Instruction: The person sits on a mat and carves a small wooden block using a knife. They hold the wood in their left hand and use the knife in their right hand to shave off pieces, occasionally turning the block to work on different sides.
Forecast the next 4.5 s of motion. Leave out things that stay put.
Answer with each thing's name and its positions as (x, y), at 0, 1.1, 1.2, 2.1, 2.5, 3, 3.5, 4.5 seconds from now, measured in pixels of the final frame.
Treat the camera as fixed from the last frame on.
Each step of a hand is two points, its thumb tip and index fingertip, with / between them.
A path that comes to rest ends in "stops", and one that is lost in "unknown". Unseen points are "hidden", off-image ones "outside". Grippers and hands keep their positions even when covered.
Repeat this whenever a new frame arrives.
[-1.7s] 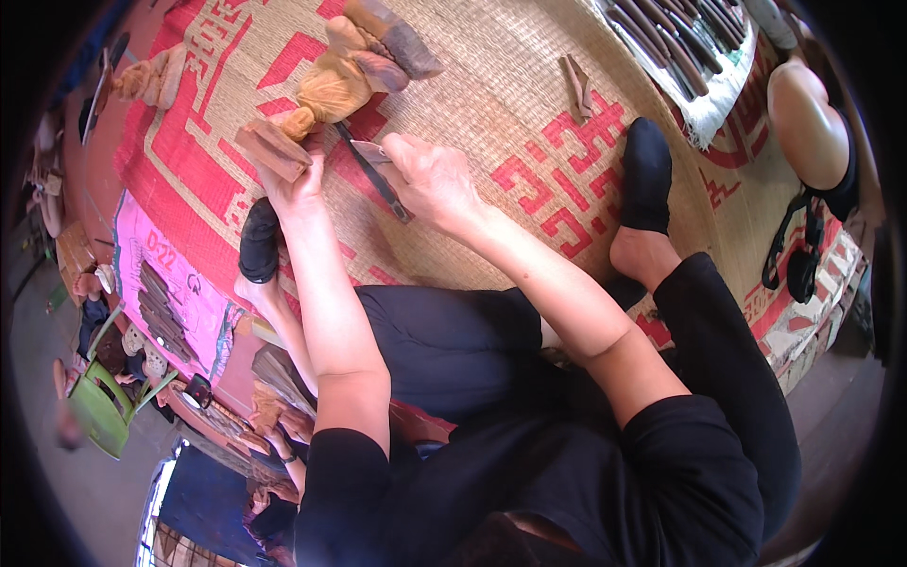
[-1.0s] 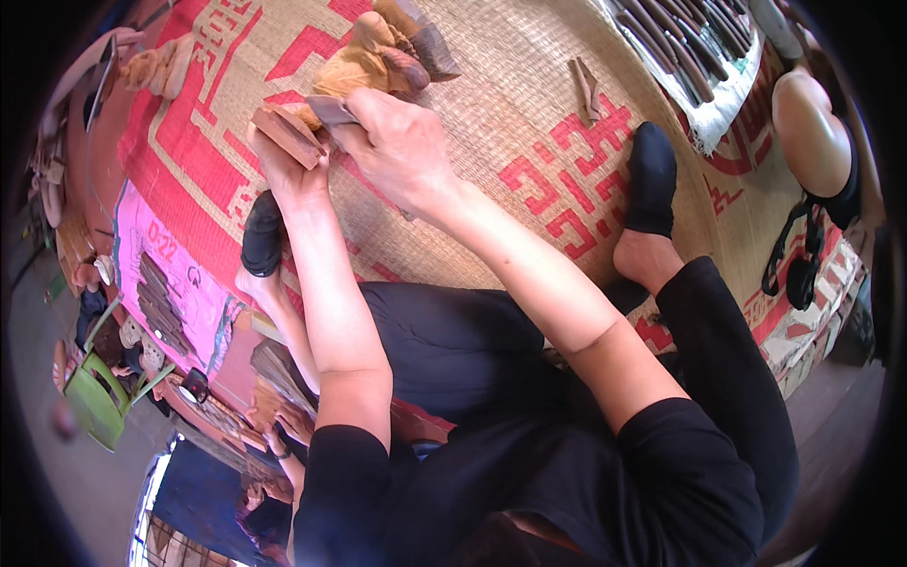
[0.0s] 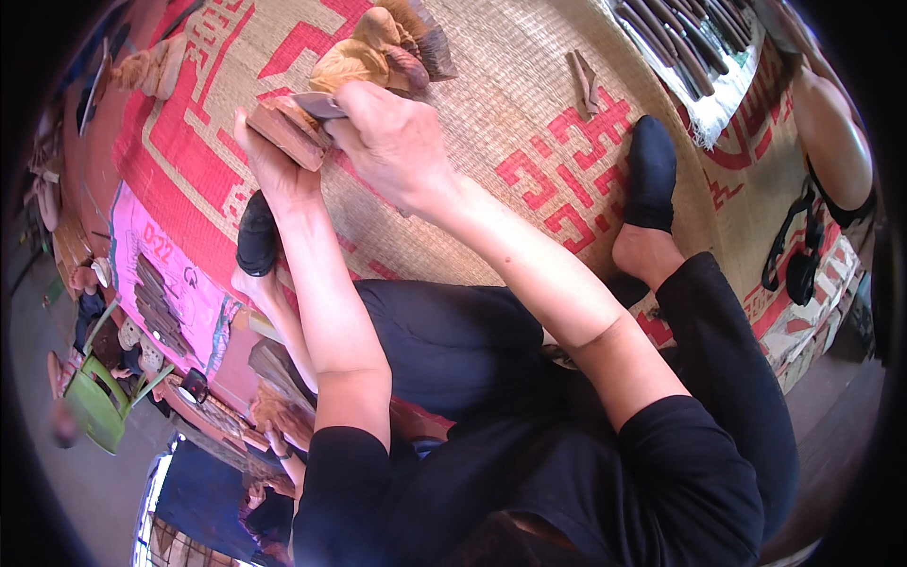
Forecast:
carved wooden figurine with block end: (347, 68) (342, 75) (342, 74) (344, 69) (348, 75) (344, 77) (363, 79) (352, 86)
folded piece of sandpaper: (319, 105) (337, 125) (333, 119) (320, 103) (363, 128) (368, 124) (305, 119) (322, 141)
right hand: (340, 121)/(344, 114) (352, 134)/(354, 129) (349, 128)/(351, 123) (332, 123)/(342, 115) (368, 146)/(378, 140) (378, 145)/(390, 134) (326, 129)/(334, 119) (337, 151)/(347, 146)

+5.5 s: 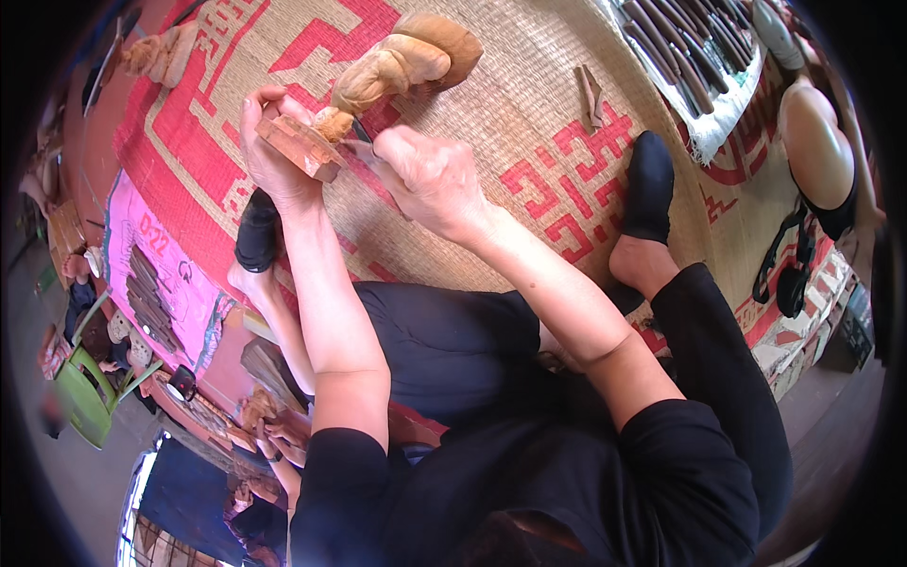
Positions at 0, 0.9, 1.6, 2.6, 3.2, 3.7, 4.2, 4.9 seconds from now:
carved wooden figurine with block end: (367, 85) (370, 80) (372, 93) (353, 70) (350, 63) (352, 59) (344, 62) (370, 95)
folded piece of sandpaper: (363, 152) (316, 119) (358, 149) (367, 146) (330, 94) (306, 96) (360, 118) (349, 123)
left hand: (249, 106)/(284, 92) (247, 104)/(281, 90) (253, 102)/(284, 83) (225, 112)/(288, 100) (223, 114)/(276, 103) (223, 111)/(280, 98) (232, 106)/(271, 81) (256, 103)/(284, 84)
right hand: (375, 155)/(381, 155) (335, 132)/(348, 130) (368, 151)/(374, 147) (380, 158)/(387, 153) (345, 115)/(350, 112) (336, 113)/(339, 110) (373, 135)/(369, 125) (363, 143)/(370, 131)

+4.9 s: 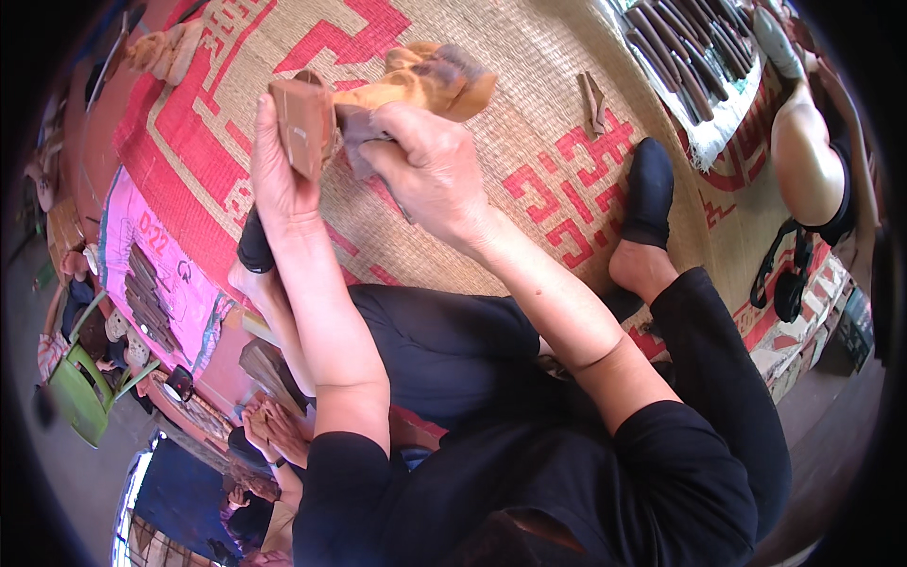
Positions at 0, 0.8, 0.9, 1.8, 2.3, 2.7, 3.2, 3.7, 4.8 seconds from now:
carved wooden figurine with block end: (377, 98) (382, 87) (381, 84) (379, 83) (379, 81) (378, 82) (377, 82) (376, 80) (416, 56)
folded piece of sandpaper: (357, 125) (350, 140) (348, 91) (353, 125) (356, 114) (358, 136) (354, 132) (391, 130) (479, 41)
left hand: (263, 102)/(291, 84) (265, 107)/(297, 81) (265, 107)/(297, 81) (266, 103)/(296, 82) (266, 106)/(297, 82) (269, 105)/(300, 79) (267, 106)/(298, 84) (272, 108)/(297, 86) (438, 92)/(428, 65)
right hand: (371, 145)/(378, 133) (362, 139)/(365, 132) (356, 108)/(362, 100) (356, 131)/(367, 131) (369, 126)/(367, 119) (375, 140)/(377, 138) (369, 140)/(366, 132) (405, 141)/(405, 134) (471, 44)/(463, 37)

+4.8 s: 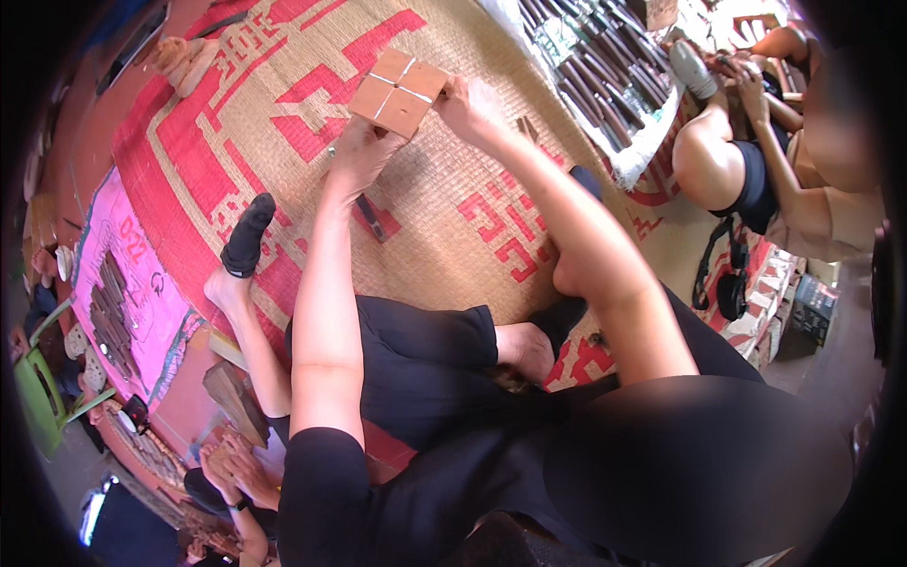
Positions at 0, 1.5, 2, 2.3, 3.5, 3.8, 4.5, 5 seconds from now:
carved wooden figurine with block end: (398, 99) (379, 116) (370, 106) (359, 110) (387, 112) (365, 127) (381, 116) (365, 120)
folded piece of sandpaper: (445, 92) (437, 73) (375, 70) (330, 144) (434, 111) (407, 128) (416, 96) (395, 93)
left hand: (413, 128)/(406, 108) (400, 116)/(379, 83) (409, 117)/(375, 94) (383, 114)/(374, 106) (411, 115)/(395, 92) (349, 97)/(354, 84) (383, 122)/(383, 83) (280, 112)/(344, 70)
right hand: (440, 94)/(433, 88) (434, 81)/(434, 82) (370, 90)/(364, 80) (359, 149)/(349, 135) (436, 127)/(433, 116) (413, 142)/(413, 131) (415, 103)/(409, 92) (395, 103)/(393, 96)

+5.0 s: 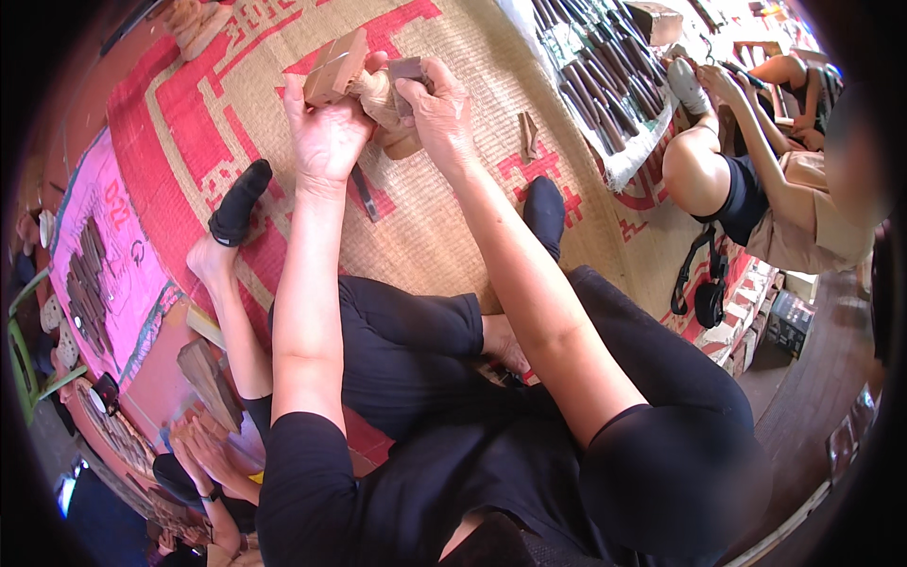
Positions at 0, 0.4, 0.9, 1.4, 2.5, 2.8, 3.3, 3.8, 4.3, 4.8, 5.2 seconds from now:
folded piece of sandpaper: (405, 74) (402, 91) (407, 93) (409, 102) (417, 95) (401, 129) (412, 120) (401, 105) (424, 101) (446, 101) (406, 113)
left hand: (292, 77)/(360, 45) (317, 83)/(364, 53) (323, 92)/(357, 64) (328, 90)/(363, 65) (316, 91)/(357, 62) (310, 88)/(354, 58) (303, 88)/(351, 58) (306, 88)/(351, 59) (306, 90)/(356, 59) (308, 87)/(357, 58) (300, 90)/(343, 59)
right hand: (404, 83)/(403, 77) (400, 101)/(404, 91) (401, 100)/(410, 93) (404, 111)/(407, 109) (405, 113)/(404, 103) (403, 138)/(402, 135) (409, 132)/(403, 117) (411, 114)/(408, 103) (420, 112)/(424, 108) (446, 106)/(447, 102) (413, 122)/(406, 109)

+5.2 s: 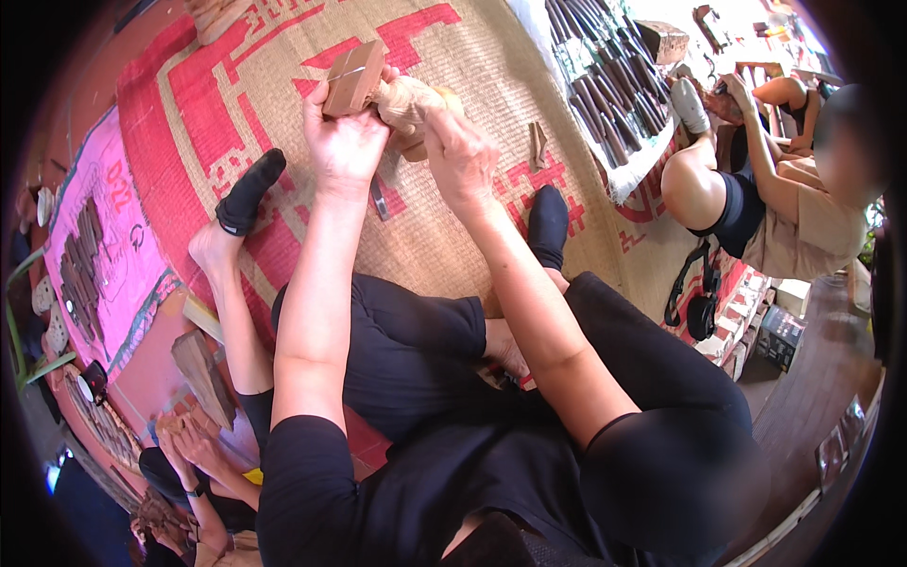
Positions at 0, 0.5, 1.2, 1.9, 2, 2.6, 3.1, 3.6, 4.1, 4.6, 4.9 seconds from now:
carved wooden figurine with block end: (395, 99) (394, 103) (393, 101) (399, 103) (397, 104) (404, 105) (405, 105) (409, 105) (411, 111) (397, 113) (399, 118)
folded piece of sandpaper: (424, 115) (419, 90) (421, 119) (448, 102) (437, 95) (451, 105) (451, 93) (465, 98) (439, 99) (412, 115) (431, 105)
left hand: (321, 82)/(365, 56) (324, 85)/(368, 59) (315, 84)/(360, 58) (323, 82)/(366, 58) (325, 81)/(370, 57) (328, 83)/(374, 59) (331, 82)/(374, 60) (339, 82)/(375, 57) (382, 76)/(384, 70) (341, 64)/(359, 76) (344, 65)/(360, 74)
right hand: (430, 123)/(424, 110) (428, 116)/(415, 96) (431, 128)/(416, 117) (454, 118)/(443, 103) (440, 114)/(428, 97) (448, 112)/(443, 101) (447, 99)/(445, 93) (462, 102)/(468, 93) (445, 122)/(440, 100) (422, 129)/(416, 114) (441, 120)/(431, 105)

